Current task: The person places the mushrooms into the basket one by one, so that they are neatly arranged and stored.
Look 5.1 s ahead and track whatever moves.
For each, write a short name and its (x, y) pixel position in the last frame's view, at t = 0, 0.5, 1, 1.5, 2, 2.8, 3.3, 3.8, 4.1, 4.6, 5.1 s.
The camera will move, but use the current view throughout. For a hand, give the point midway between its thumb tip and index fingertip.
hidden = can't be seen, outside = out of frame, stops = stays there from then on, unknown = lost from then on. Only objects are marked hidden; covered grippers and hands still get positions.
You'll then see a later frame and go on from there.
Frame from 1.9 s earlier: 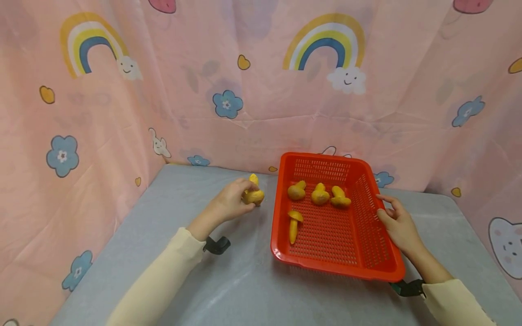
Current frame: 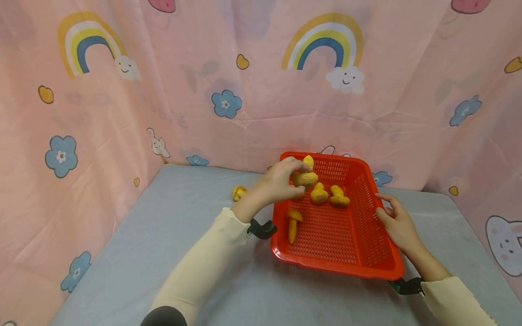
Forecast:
stubby yellow mushroom with wide cap: (307, 175) (324, 181) (330, 190) (329, 197) (325, 213) (322, 225) (321, 229) (321, 229) (320, 230) (319, 229) (315, 227)
left hand: (314, 181) (330, 188) (337, 195) (336, 201) (334, 216) (329, 228) (328, 231) (327, 231) (328, 232) (332, 228) (335, 213)

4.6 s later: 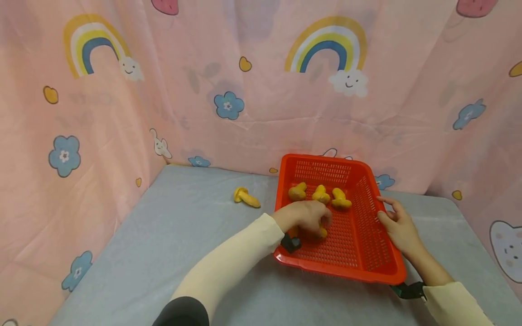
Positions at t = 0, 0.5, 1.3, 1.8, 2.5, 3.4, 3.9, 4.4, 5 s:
left hand: (333, 231) (336, 216) (321, 196) (310, 189) (290, 180) (269, 181) (260, 182) (256, 185) (253, 188)

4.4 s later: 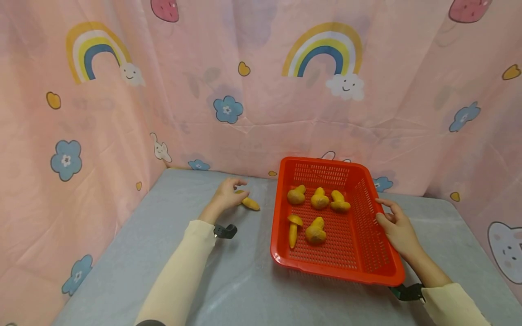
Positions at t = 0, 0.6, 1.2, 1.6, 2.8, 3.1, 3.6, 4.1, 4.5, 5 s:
long-stemmed yellow mushroom: (248, 202) (248, 200) (248, 200) (248, 200) (248, 196) (250, 193) (254, 187) (263, 184) (276, 182) (299, 188)
left hand: (255, 188) (252, 190) (250, 192) (250, 192) (251, 186) (252, 183) (258, 176) (267, 172) (282, 170) (305, 175)

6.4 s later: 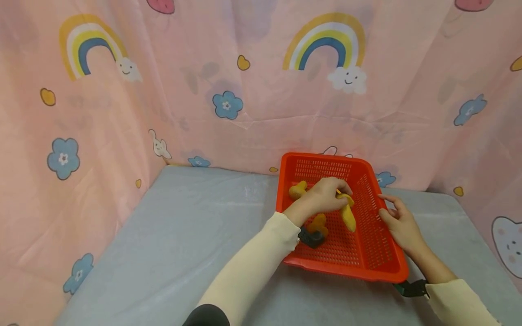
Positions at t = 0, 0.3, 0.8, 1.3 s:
long-stemmed yellow mushroom: (347, 213) (349, 222) (348, 233) (346, 234)
left hand: (355, 198) (359, 209) (358, 218) (356, 220)

